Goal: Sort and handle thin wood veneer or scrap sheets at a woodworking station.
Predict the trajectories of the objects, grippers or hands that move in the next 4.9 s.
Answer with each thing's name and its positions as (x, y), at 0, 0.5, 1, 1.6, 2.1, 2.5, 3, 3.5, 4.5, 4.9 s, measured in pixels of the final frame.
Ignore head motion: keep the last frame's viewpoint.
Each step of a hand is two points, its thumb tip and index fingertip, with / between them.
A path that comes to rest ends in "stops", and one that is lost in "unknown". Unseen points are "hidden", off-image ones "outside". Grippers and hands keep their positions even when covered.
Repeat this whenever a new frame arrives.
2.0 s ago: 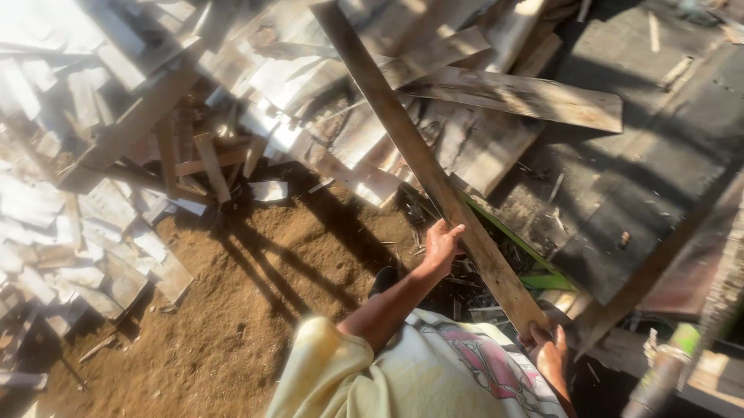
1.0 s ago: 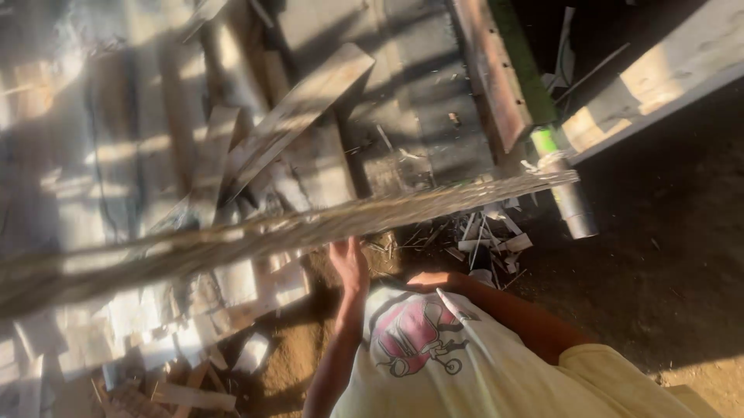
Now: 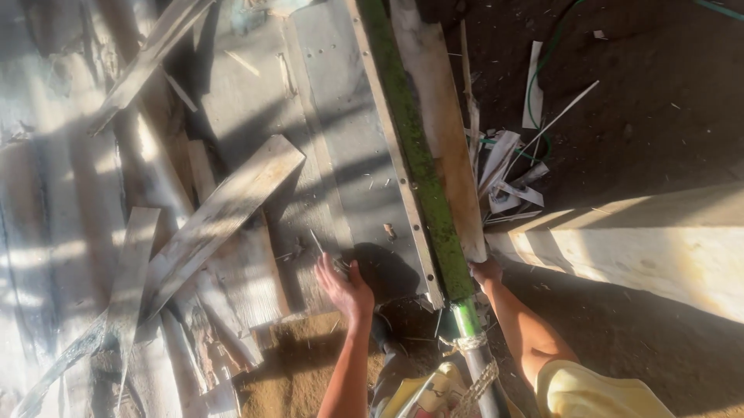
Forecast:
pale veneer strip with dark end: (444, 122) (444, 112) (466, 88) (314, 92) (330, 125) (334, 130) (376, 164) (385, 152) (393, 130) (399, 145)
green guillotine cutter lever with blade: (413, 145) (413, 145) (413, 145) (413, 145) (413, 145) (412, 113) (420, 130) (408, 135) (428, 147) (438, 154)
left hand: (352, 261)/(323, 254) (355, 266)/(324, 257) (353, 254)/(319, 246) (374, 176)/(358, 133) (355, 232)/(344, 217) (369, 247)/(351, 220) (391, 285)/(376, 256) (403, 270)/(392, 244) (408, 235)/(393, 207) (409, 241)/(394, 211)
right hand: (469, 263)/(482, 267) (466, 241)/(473, 246) (493, 242)/(497, 241) (366, 301)/(375, 251) (487, 318)/(499, 273) (496, 364)/(483, 324) (484, 414)/(492, 340) (475, 402)/(477, 339) (481, 382)/(481, 331) (479, 367)/(489, 320)

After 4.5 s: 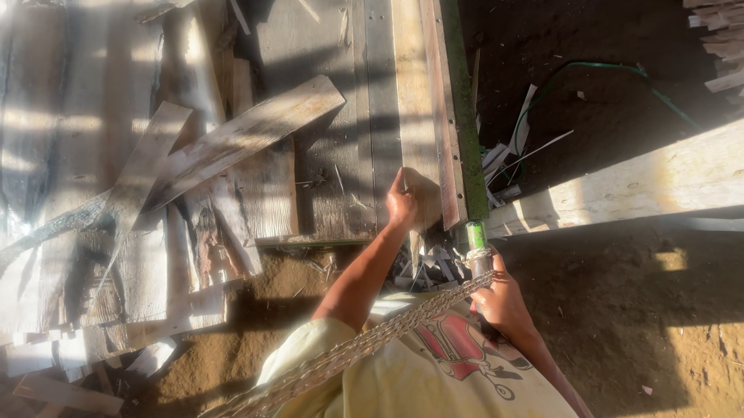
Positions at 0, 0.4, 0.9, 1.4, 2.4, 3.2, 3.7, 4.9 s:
pale veneer strip with dark end: (415, 99) (423, 106) (427, 114) (423, 123) (300, 135) (284, 172) (276, 137) (281, 180)
green guillotine cutter lever with blade: (456, 99) (463, 110) (466, 113) (459, 125) (459, 112) stops
left hand: (407, 196)/(399, 169) (412, 194)/(404, 165) (418, 196)/(409, 169) (417, 199)/(406, 182) (340, 138)/(345, 138) (360, 162)/(351, 151) (356, 164)/(350, 158) (271, 194)/(271, 158)
right hand: (472, 287)/(477, 249) (469, 281)/(481, 246) (474, 281)/(488, 246) (461, 297)/(470, 264) (473, 285)/(482, 263) (481, 280)/(487, 255) (464, 285)/(473, 263) (472, 279)/(481, 261)

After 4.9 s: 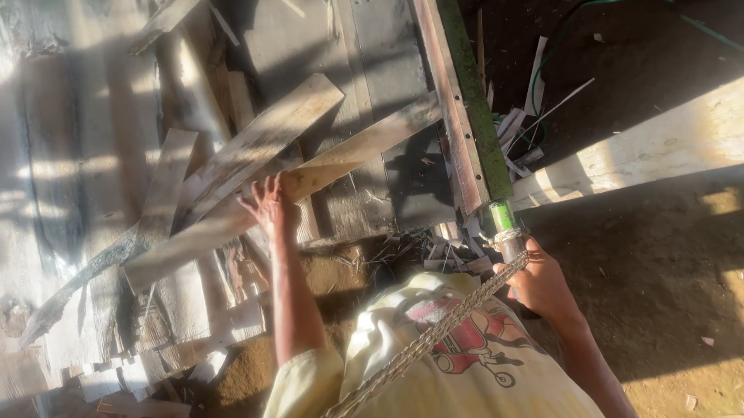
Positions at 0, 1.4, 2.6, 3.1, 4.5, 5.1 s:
pale veneer strip with dark end: (291, 186) (284, 173) (245, 298) outside hidden hidden
green guillotine cutter lever with blade: (463, 93) (451, 108) (438, 65) stops
left hand: (283, 202)/(277, 166) (313, 172)/(308, 173) (303, 300)/(293, 293) outside (366, 302)/(367, 302) (418, 163)/(404, 150)
right hand: (497, 264)/(503, 244) (477, 257)/(486, 241) (437, 272)/(433, 261) (131, 405)/(120, 362) (443, 315)/(440, 309) (456, 194)/(462, 182)

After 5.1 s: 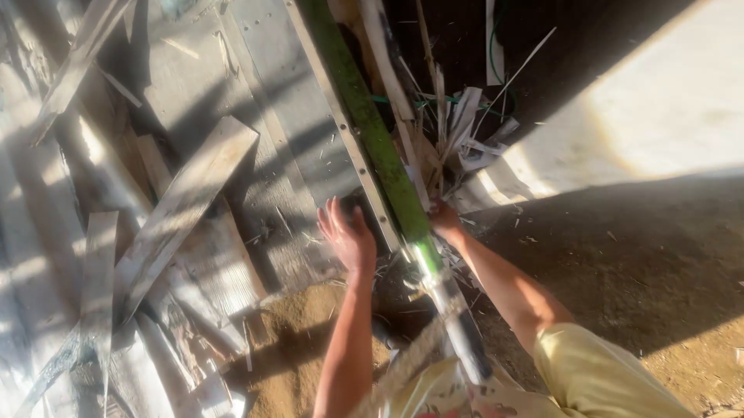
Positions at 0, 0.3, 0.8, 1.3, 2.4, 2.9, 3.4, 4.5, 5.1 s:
bark-edged veneer strip: (389, 81) (386, 68) (387, 61) (396, 46) outside outside (76, 413) (244, 220) (253, 223)
green guillotine cutter lever with blade: (355, 116) (355, 116) (355, 116) (355, 116) (355, 116) (355, 116) (355, 116) (383, 116) (396, 123)
left hand: (357, 208)/(336, 197) (356, 200)/(326, 187) (355, 210)/(324, 200) (355, 210)/(326, 199) outside outside/(60, 402) (122, 374)/(120, 360) (305, 193)/(298, 190) (314, 196)/(307, 194)
right hand: (424, 215)/(430, 198) (407, 179)/(413, 167) (413, 171)/(421, 163) (426, 138)/(427, 146) (316, 241)/(278, 247) (239, 180)/(202, 150) (408, 194)/(413, 158) (456, 289)/(461, 246) (462, 284)/(465, 250)

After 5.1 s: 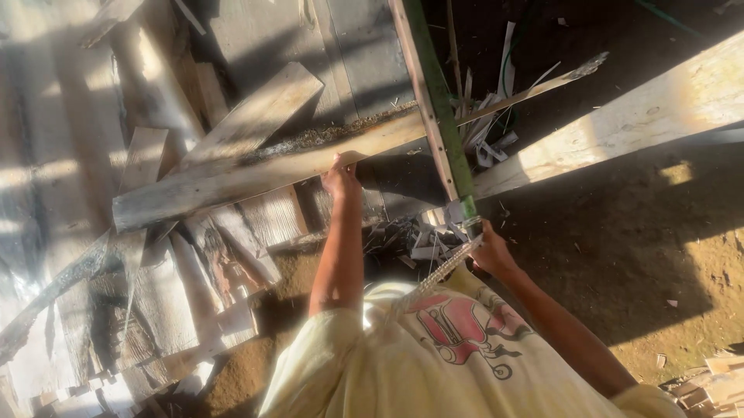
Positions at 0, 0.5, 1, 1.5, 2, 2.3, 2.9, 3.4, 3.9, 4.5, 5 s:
bark-edged veneer strip: (285, 166) (267, 107) (377, 131) (390, 81) (394, 75) (399, 82) (398, 79) (398, 84) (375, 90) (358, 85) (333, 98)
green guillotine cutter lever with blade: (432, 93) (434, 70) (441, 59) (444, 62) (447, 77) (453, 81) (447, 80) (455, 84) (424, 90) (432, 63) (437, 62)
left hand: (337, 155)/(329, 154) (327, 153)/(322, 145) (403, 252)/(399, 236) (403, 184)/(387, 150) (407, 159)/(390, 127) (411, 162)/(394, 129) (410, 162)/(394, 130) (410, 159)/(392, 126) (387, 172)/(379, 146) (368, 188)/(367, 180) (386, 223)/(348, 203)
right hand: (471, 247)/(476, 218) (482, 244)/(486, 221) (483, 244)/(490, 218) (489, 245)/(496, 205) (486, 243)/(493, 203) (486, 243)/(495, 201) (483, 245)/(492, 203) (487, 251)/(496, 208) (473, 248)/(481, 214) (479, 249)/(487, 219) (480, 248)/(487, 221)

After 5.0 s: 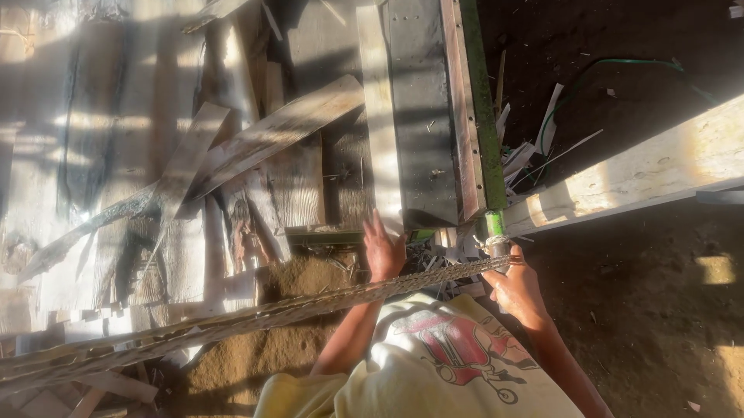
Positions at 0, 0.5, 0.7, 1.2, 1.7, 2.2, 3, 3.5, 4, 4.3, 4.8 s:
bark-edged veneer strip: (380, 118) (404, 132) (419, 126) (434, 112) (439, 121) (418, 123) (407, 130) (362, 175) (279, 205) (244, 244) hidden
green guillotine cutter lever with blade: (472, 99) (470, 96) (466, 96) (466, 98) (476, 111) (466, 120) (472, 89) (472, 89) (472, 89) (472, 89) hidden
left hand: (403, 237)/(372, 211) (408, 241)/(398, 221) (427, 231)/(415, 211) (435, 206)/(421, 174) (440, 209)/(429, 178) (409, 204)/(403, 181) (420, 245)/(419, 253) (407, 204)/(403, 205) (354, 234)/(351, 227) (314, 272)/(304, 262) outside/(34, 411)
right hand: (485, 272)/(496, 250) (486, 271)/(496, 250) (486, 270)/(495, 248) (484, 271)/(495, 243) (485, 275)/(499, 248) (481, 280)/(493, 262) (472, 260)/(465, 253) (469, 282)/(471, 265) (431, 280)/(441, 259) (413, 280)/(411, 257) (118, 382)/(101, 352)

